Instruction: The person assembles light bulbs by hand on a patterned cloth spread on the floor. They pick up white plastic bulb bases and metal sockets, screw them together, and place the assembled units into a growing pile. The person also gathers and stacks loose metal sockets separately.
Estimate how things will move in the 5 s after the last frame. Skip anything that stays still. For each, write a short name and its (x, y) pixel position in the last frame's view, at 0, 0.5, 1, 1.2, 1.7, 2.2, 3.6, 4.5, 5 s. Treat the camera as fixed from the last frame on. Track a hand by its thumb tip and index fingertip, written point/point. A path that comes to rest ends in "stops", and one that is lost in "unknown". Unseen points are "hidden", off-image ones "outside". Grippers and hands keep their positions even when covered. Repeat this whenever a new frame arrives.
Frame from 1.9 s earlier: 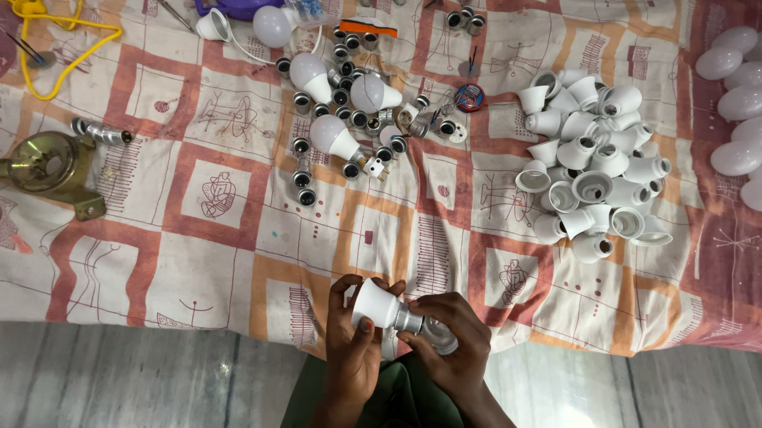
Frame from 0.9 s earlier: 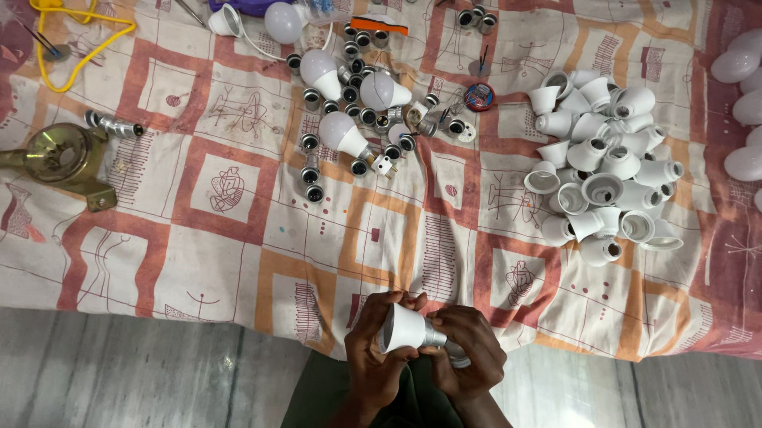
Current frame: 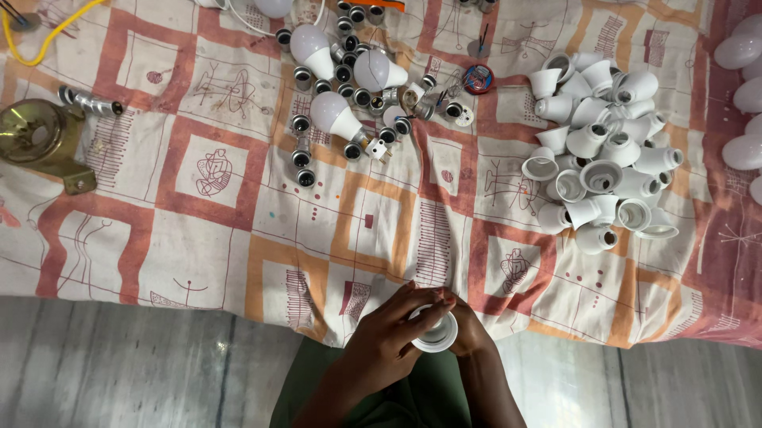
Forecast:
white plastic bulb housing: (433, 328) (376, 277) (388, 273) (395, 268) (379, 261) (315, 215) (534, 196) hidden hidden
white plastic bulb housing: (435, 317) (428, 306) (427, 308) (426, 309) (413, 273) (411, 230) (650, 238) hidden hidden
metal bulb socket cap: (410, 299) (402, 288) (412, 286) (408, 274) (399, 245) (390, 215) (404, 207) stops
pile of white bulb housings: (601, 155) (601, 155) (601, 155) (601, 155) (601, 155) (601, 155) (601, 155) (613, 131) (622, 117)
left hand: (422, 336)/(453, 303) (390, 293)/(377, 253) (396, 290)/(392, 248) (404, 285)/(408, 242) (391, 278)/(391, 233) (332, 223)/(303, 191) (529, 213)/(532, 173) (589, 211)/(613, 126) (620, 194)/(628, 104)
right hand: (442, 292)/(424, 296) (407, 313)/(413, 281) (405, 295)/(415, 279) (423, 272)/(407, 285) (402, 260)/(394, 241) (383, 229)/(391, 209) (635, 244)/(672, 237) (604, 214)/(674, 164) (619, 196)/(713, 163)

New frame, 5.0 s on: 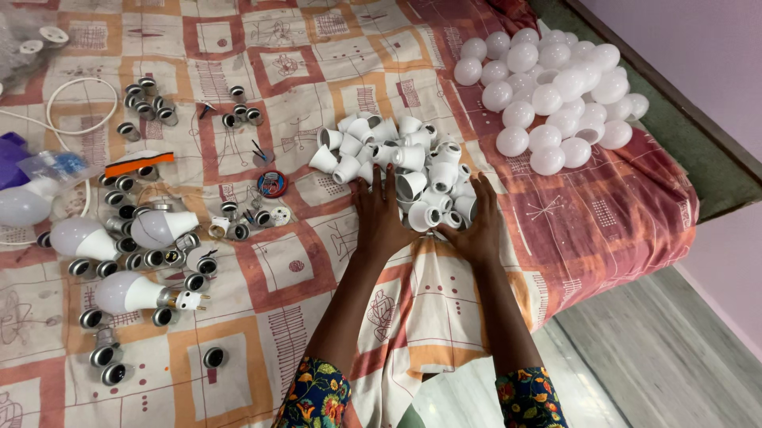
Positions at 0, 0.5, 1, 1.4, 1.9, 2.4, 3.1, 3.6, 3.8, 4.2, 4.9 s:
pile of white bulb housings: (399, 170) (400, 178) (405, 175) (407, 178) (418, 176) (448, 178) (456, 179) (438, 172) (437, 172) (436, 170) (450, 174)
left hand: (432, 228)/(387, 165) (409, 264)/(363, 206) (383, 249)/(360, 218) (368, 251)/(355, 230) (365, 255)/(345, 224) (366, 259)/(348, 227) (366, 260)/(345, 227) (366, 261)/(342, 230) (360, 265)/(343, 230) (354, 263)/(340, 233) (131, 396)/(37, 407)
right hand: (435, 228)/(474, 177) (440, 244)/(487, 211) (456, 235)/(495, 205) (472, 244)/(502, 214) (386, 213)/(387, 190) (342, 152)/(339, 136) (359, 152)/(362, 126) (367, 255)/(357, 231) (378, 251)/(369, 230) (379, 239)/(380, 223) (330, 308)/(329, 279)

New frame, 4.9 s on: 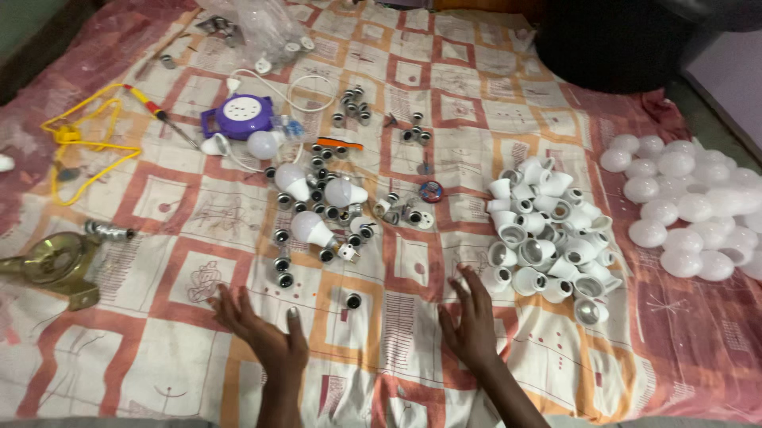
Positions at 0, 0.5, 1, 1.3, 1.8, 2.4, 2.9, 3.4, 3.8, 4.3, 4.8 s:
white plastic bulb housing: (214, 145) (214, 145) (214, 145) (204, 154) (203, 154) (2, 123) outside (255, 282) (440, 370) (498, 311) (568, 211)
white plastic bulb housing: (5, 163) (5, 163) (5, 163) (5, 163) (5, 163) (5, 163) outside (295, 268) (473, 353) (568, 336) (616, 274)
left hand: (294, 309)/(244, 288) (236, 292)/(201, 268) (217, 200)/(204, 169) (208, 163)/(202, 152) (223, 170)/(212, 148) (20, 121)/outside outside (287, 292)/(282, 262) (452, 397)/(460, 343) (511, 339)/(496, 282) (560, 232)/(565, 189)
right hand: (442, 308)/(452, 282) (437, 302)/(452, 282) (434, 310)/(441, 296) (452, 301)/(458, 295) (460, 293)/(457, 300) (441, 284)/(441, 284) (430, 289)/(433, 285) (392, 329)/(403, 304) (461, 370)/(479, 339) (576, 352)/(581, 326) (634, 281)/(622, 260)

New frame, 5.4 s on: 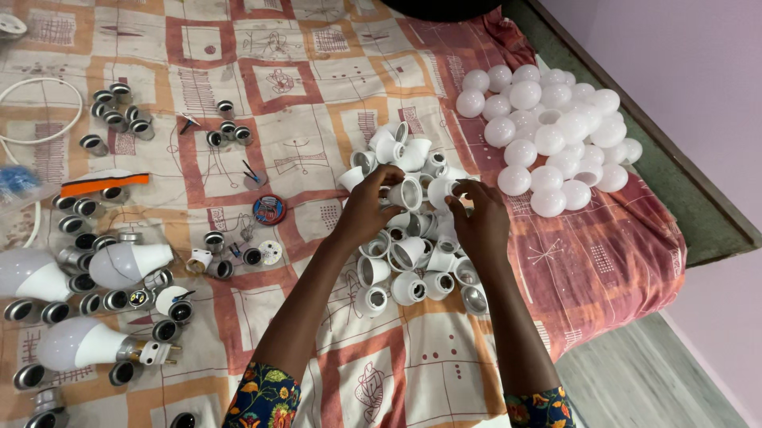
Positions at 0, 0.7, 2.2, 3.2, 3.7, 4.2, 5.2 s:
white bulb with plug adapter: (83, 344) (83, 344) (39, 328) (2, 416) outside outside outside
left hand: (405, 212)/(401, 175) (194, 347)/(192, 335) (52, 366)/outside outside/(7, 369) outside outside outside
right hand: (450, 199)/(458, 191) (356, 378)/(358, 360) (97, 363)/(93, 323) outside (80, 407)/(81, 399) (103, 402)/(83, 389) (71, 407)/(77, 379)

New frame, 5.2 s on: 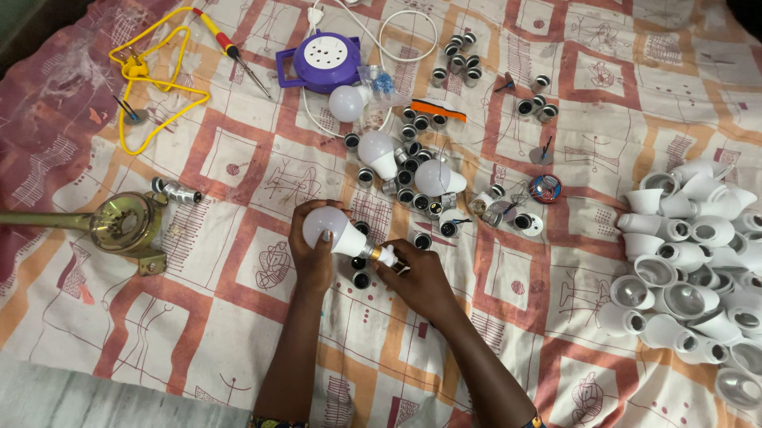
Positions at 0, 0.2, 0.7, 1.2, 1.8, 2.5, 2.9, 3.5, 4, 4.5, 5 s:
white bulb with plug adapter: (336, 233) (333, 234) (327, 235) (317, 242) (313, 250) (308, 258) (318, 252) (326, 246) (327, 244) (331, 246) (327, 316)
left hand: (332, 230)/(323, 206) (329, 228)/(322, 204) (324, 221)/(319, 202) (324, 223)/(320, 203) (328, 224)/(324, 204) (336, 232)/(328, 206) (344, 234)/(334, 208) (343, 226)/(334, 203) (345, 229)/(339, 204) (354, 225)/(346, 200) (366, 241)/(342, 202)
right hand: (377, 268)/(380, 250) (373, 269)/(376, 253) (370, 268)/(375, 254) (370, 268)/(374, 257) (374, 268)/(375, 259) (374, 275)/(376, 258) (375, 263)/(382, 246) (373, 258)/(387, 242) (376, 254)/(387, 245) (380, 252)/(394, 238) (461, 287)/(467, 269)

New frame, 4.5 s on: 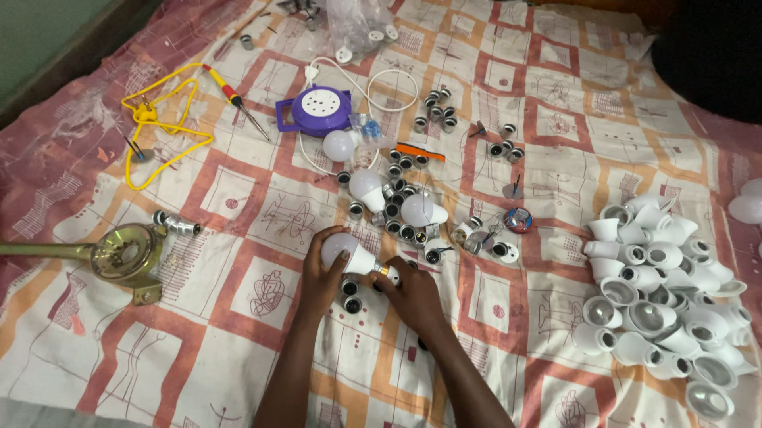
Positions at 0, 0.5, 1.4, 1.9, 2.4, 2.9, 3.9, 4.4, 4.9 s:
white bulb with plug adapter: (350, 256) (354, 271) (367, 237) stops
metal bulb socket cap: (351, 304) (351, 304) (354, 286) (337, 286) (347, 286) hidden hidden hidden hidden
handful of metal socket caps: hidden hidden (388, 286) (429, 276) (443, 269) (431, 299) (429, 313) (511, 329) (493, 349)
left hand: (349, 253)/(341, 231) (360, 268)/(339, 232) (362, 292)/(356, 286) (350, 284)/(338, 279) (354, 287)/(353, 266) (370, 282)/(361, 268) (423, 335)/(428, 295) (417, 318)/(406, 285) (409, 245)/(415, 221)
right hand: (373, 278)/(385, 266) (447, 309)/(452, 292) (388, 298)/(387, 281) (426, 260)/(431, 263) (431, 268)/(436, 262) (425, 292)/(425, 293) (449, 307)/(430, 291) (504, 340)/(508, 319) (472, 366)/(481, 351)

